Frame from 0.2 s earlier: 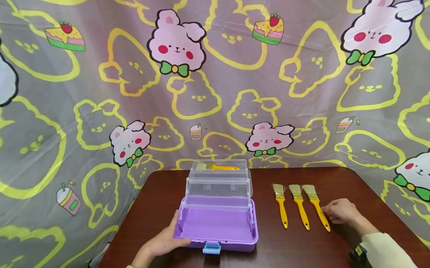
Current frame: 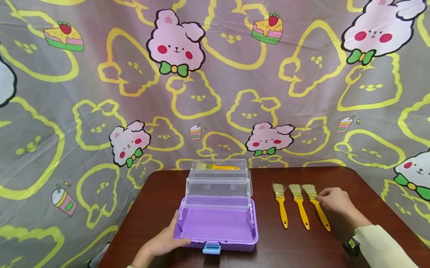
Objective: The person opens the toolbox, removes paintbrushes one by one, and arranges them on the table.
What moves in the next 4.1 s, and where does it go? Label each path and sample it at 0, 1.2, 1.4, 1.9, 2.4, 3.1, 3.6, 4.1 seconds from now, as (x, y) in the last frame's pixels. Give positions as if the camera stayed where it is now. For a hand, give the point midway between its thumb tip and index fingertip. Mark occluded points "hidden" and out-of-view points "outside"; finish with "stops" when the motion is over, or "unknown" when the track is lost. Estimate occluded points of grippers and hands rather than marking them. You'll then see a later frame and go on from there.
yellow-handled paintbrush: (218, 167) (218, 167) (218, 167) (216, 167) (214, 166) (213, 165) (234, 164) (287, 167)
right hand: (317, 200) (235, 168) (232, 168) (232, 170) (230, 165) (219, 166) (245, 164) (296, 168)

